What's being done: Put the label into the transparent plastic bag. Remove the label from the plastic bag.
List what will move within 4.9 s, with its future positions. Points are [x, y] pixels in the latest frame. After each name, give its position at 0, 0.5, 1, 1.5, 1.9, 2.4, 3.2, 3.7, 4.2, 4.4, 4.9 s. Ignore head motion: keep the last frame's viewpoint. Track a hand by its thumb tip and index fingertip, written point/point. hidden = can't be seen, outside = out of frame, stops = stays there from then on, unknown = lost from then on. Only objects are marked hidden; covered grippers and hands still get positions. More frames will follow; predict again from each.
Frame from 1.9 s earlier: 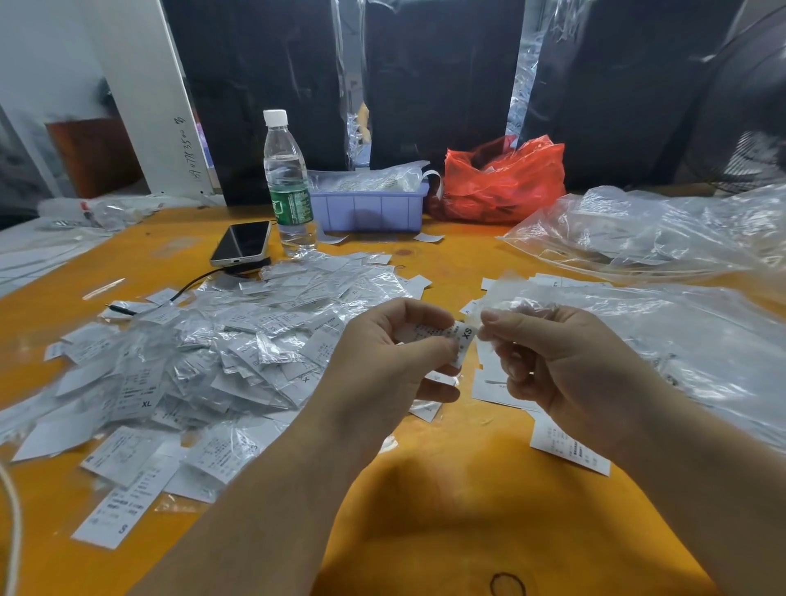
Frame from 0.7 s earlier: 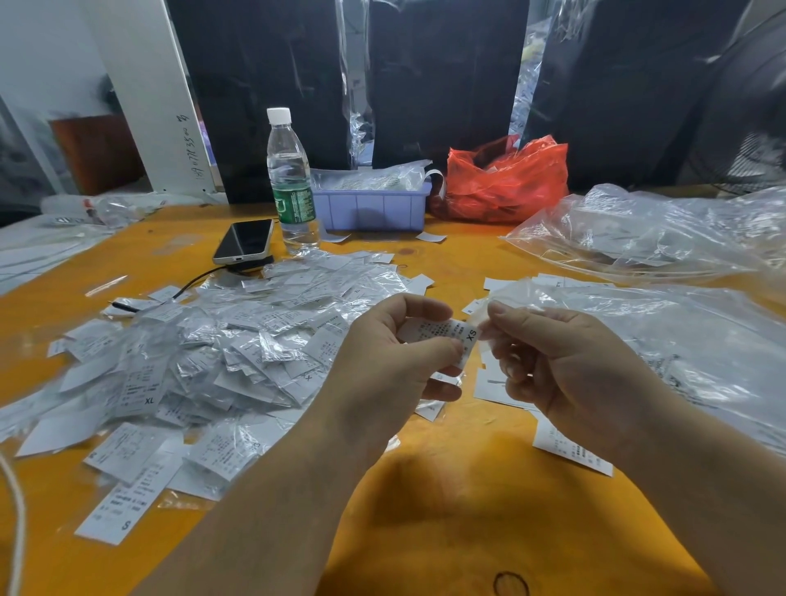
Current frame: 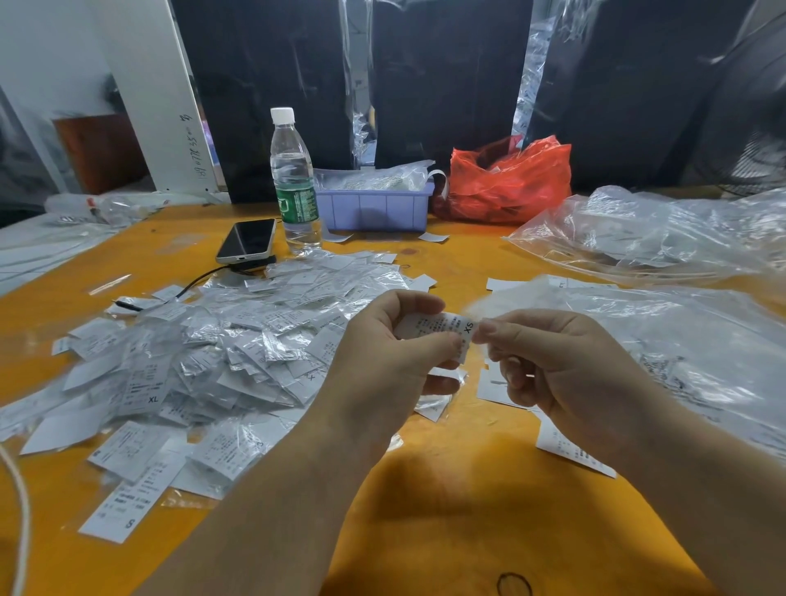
white printed label: [440, 329] [451, 334] [465, 336] [494, 328] [500, 336] [410, 373] hidden hidden hidden hidden hidden
small transparent plastic bag: [494, 315] [480, 321] [475, 330] [500, 330] [505, 336] [412, 373] hidden hidden hidden hidden hidden
white printed label: hidden hidden hidden hidden hidden hidden [473, 364] [511, 379] [531, 396] stops
left hand: [461, 342]/[451, 306] [459, 324]/[445, 312] [459, 331]/[456, 330] [457, 337]/[457, 338] [461, 334]/[467, 342] [368, 352]/[369, 339] [476, 359]/[470, 367] [500, 372]/[502, 396] [520, 385]/[516, 419] stops
right hand: [479, 334]/[467, 347] [474, 339]/[462, 354] [473, 339]/[461, 350] [469, 350]/[457, 349] [445, 384]/[451, 373] [505, 365]/[495, 338] [482, 344]/[481, 355] [611, 335]/[581, 329] [639, 385]/[633, 368] [613, 371]/[610, 365] [665, 377]/[641, 367]

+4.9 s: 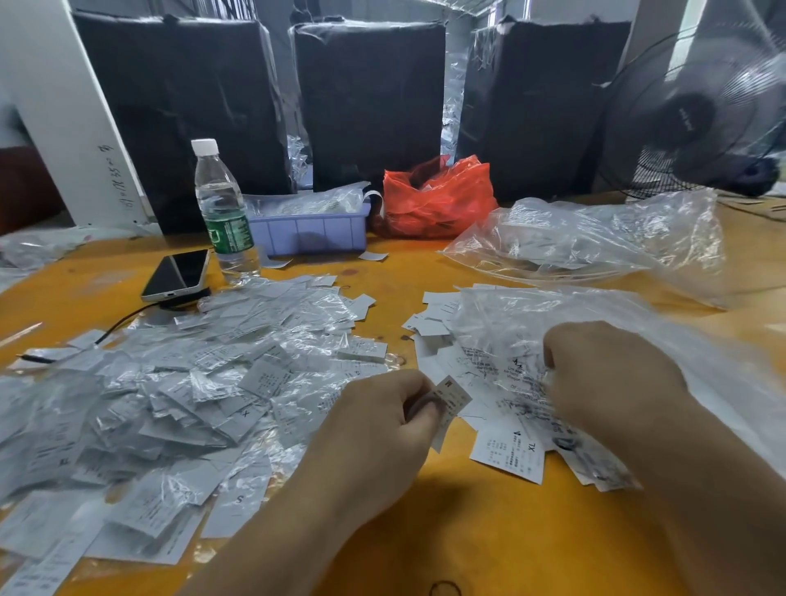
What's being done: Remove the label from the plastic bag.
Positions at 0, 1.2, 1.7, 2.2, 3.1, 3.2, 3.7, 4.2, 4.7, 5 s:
white printed label: [448, 404] [467, 421] [451, 410] [400, 387] hidden hidden hidden [376, 351] [391, 360] [399, 378]
small transparent plastic bag: hidden hidden hidden [401, 324] [392, 351] [390, 358] [411, 354] [421, 331] [420, 335] [413, 338]
left hand: [439, 396]/[435, 425] [460, 411]/[451, 443] [442, 398]/[435, 434] [384, 361]/[414, 370] [384, 334]/[383, 371] [375, 349]/[381, 371] [408, 342]/[410, 376] [385, 348]/[369, 295] [381, 353]/[393, 372] [390, 369]/[383, 391]
right hand: [569, 371]/[550, 365] [540, 405]/[520, 356] [543, 353]/[515, 315] [413, 308]/[423, 271] [410, 396]/[386, 377] [413, 397]/[395, 384] [415, 374]/[420, 385] [427, 336]/[424, 330] [423, 329]/[414, 326] [422, 337]/[410, 330]

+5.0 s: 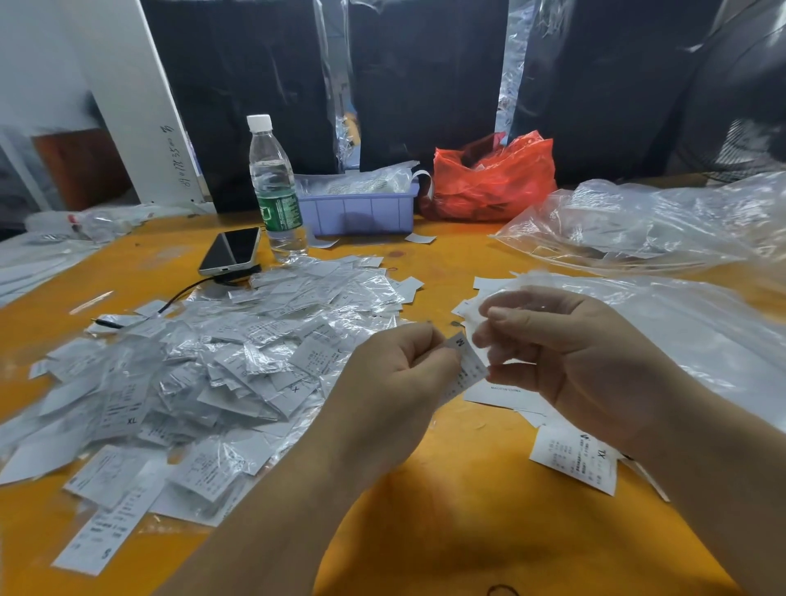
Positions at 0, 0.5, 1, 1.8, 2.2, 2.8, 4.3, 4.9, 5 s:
white printed label: [462, 366] [464, 374] [452, 355] [446, 341] [455, 348] [471, 359] [479, 349] [485, 342] [493, 346]
small transparent plastic bag: [480, 324] [477, 340] [474, 343] [473, 335] [479, 334] [498, 336] [497, 342] stops
left hand: [455, 356]/[443, 379] [457, 366]/[448, 387] [447, 342]/[449, 373] [439, 329]/[452, 351] [450, 338]/[457, 360] [459, 354]/[469, 372] [448, 340]/[454, 354] [447, 342]/[454, 350] [453, 343]/[461, 346]
right hand: [491, 323]/[476, 316] [468, 355]/[455, 335] [465, 375]/[459, 341] [476, 358]/[458, 317] [473, 350]/[468, 310] [473, 354]/[467, 308] [471, 372]/[456, 324] [464, 372]/[454, 325] [468, 381]/[452, 327]

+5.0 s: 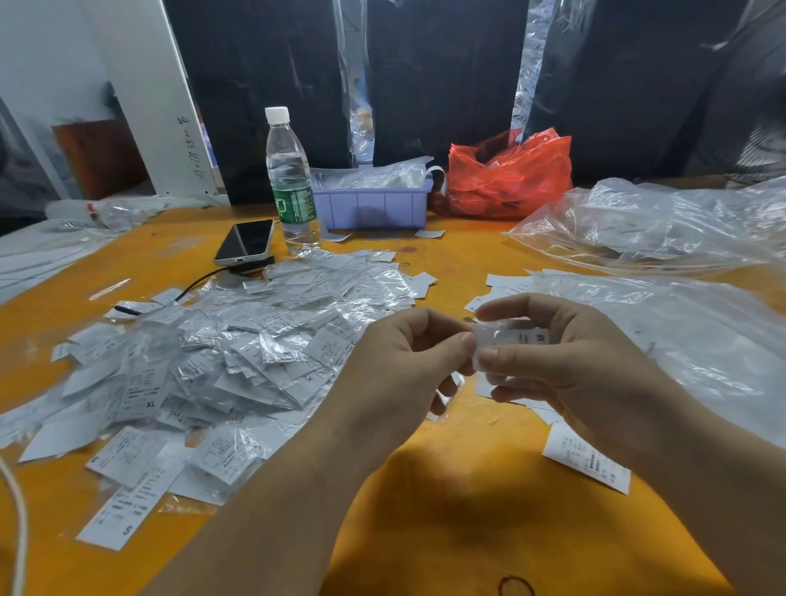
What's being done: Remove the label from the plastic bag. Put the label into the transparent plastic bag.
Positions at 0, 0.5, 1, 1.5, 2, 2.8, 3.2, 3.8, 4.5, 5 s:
white printed label: [510, 342] [470, 350] [480, 395] [454, 386] hidden hidden hidden hidden hidden hidden
small transparent plastic bag: [510, 342] [470, 350] [480, 395] [457, 387] hidden hidden hidden hidden hidden hidden
white printed label: hidden [498, 384] [498, 384] [498, 384] [482, 372] [521, 376] [539, 401] [528, 386] [489, 386] [482, 371]
small transparent plastic bag: hidden hidden hidden hidden hidden hidden hidden [596, 349] [487, 335] [496, 319]
left hand: [470, 338]/[477, 341] [431, 330]/[442, 342] [378, 346]/[379, 326] [440, 364]/[444, 362] [468, 357]/[478, 368] [499, 383]/[548, 358] [520, 384]/[565, 393] [516, 373]/[554, 373] [495, 351]/[490, 382] [485, 344]/[487, 329]
right hand: [485, 376]/[469, 322] [484, 358]/[479, 315] [518, 384]/[487, 337] [506, 382]/[486, 345] [488, 366]/[475, 366] [664, 353]/[624, 343] [649, 412]/[644, 390] [609, 345]/[599, 308] [468, 326]/[485, 271] [489, 314]/[487, 329]

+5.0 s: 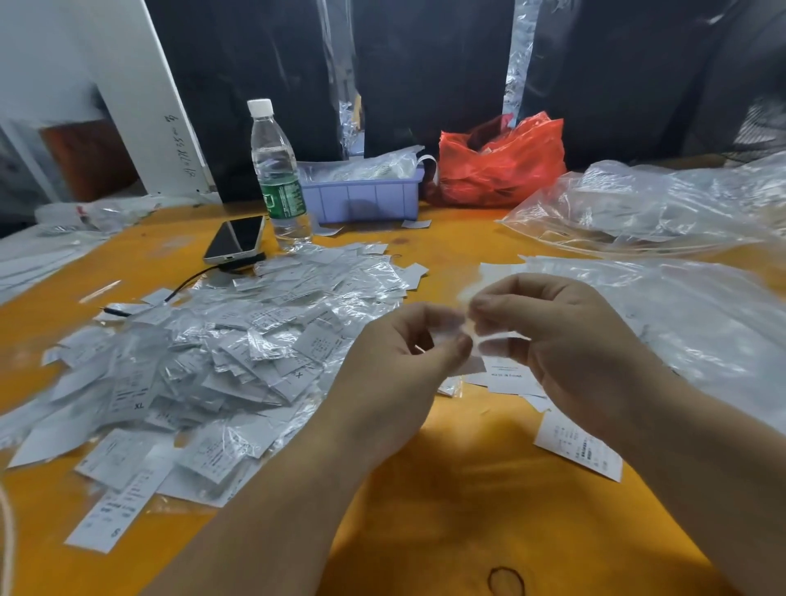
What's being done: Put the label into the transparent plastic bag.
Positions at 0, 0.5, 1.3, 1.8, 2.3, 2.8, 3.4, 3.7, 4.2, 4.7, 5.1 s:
white printed label: [464, 360] [433, 309] [432, 316] [435, 331] [448, 340] [448, 350] [445, 341] [456, 340] [482, 358] [416, 380] [416, 380]
small transparent plastic bag: [479, 307] [503, 317] [489, 338] [485, 341] [477, 337] [471, 349] [459, 346] [462, 344] [481, 358] [418, 379] [418, 379]
left hand: [468, 333]/[471, 318] [446, 337]/[449, 316] [417, 309]/[439, 318] [415, 325]/[432, 341] [433, 332]/[440, 354] [454, 334]/[458, 336] [433, 322]/[429, 307] [417, 297]/[411, 298] [451, 317]/[450, 313] [387, 337]/[387, 342] [403, 332]/[400, 330]
right hand: [471, 303]/[470, 317] [494, 298]/[493, 289] [464, 346]/[446, 303] [461, 350]/[438, 312] [463, 344]/[444, 304] [455, 364]/[434, 310] [461, 360]/[440, 307] [458, 353]/[444, 305] [453, 348]/[440, 302] [514, 339]/[475, 325] [486, 364]/[510, 372]

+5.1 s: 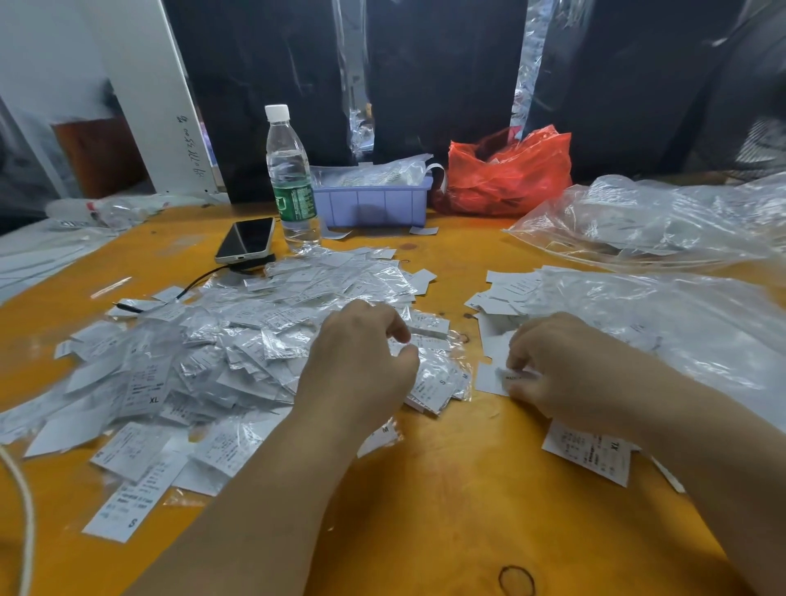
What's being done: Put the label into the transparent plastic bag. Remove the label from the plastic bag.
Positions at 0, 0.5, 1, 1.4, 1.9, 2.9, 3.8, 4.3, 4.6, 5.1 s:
white printed label: [494, 380] [498, 339] [571, 389] [601, 431] [597, 428] [449, 309] hidden hidden hidden [432, 335]
small transparent plastic bag: hidden hidden hidden hidden hidden [495, 300] [473, 316] [474, 321] [490, 312] [485, 354]
left hand: [417, 336]/[414, 334] [504, 317]/[504, 342] [541, 392]/[549, 403] [571, 423]/[584, 426] [566, 421]/[581, 428] [456, 302]/[456, 324] [475, 309]/[475, 336] [458, 309]/[470, 327] [457, 323]/[458, 338] [487, 322]/[484, 334]
right hand: [497, 370]/[519, 379] [482, 341]/[458, 312] [701, 392]/[652, 371] [692, 430]/[659, 396] [707, 428]/[665, 399] [495, 268]/[480, 258] [475, 326]/[456, 327] [468, 337]/[480, 352] [488, 311]/[481, 321] [471, 361]/[482, 360]

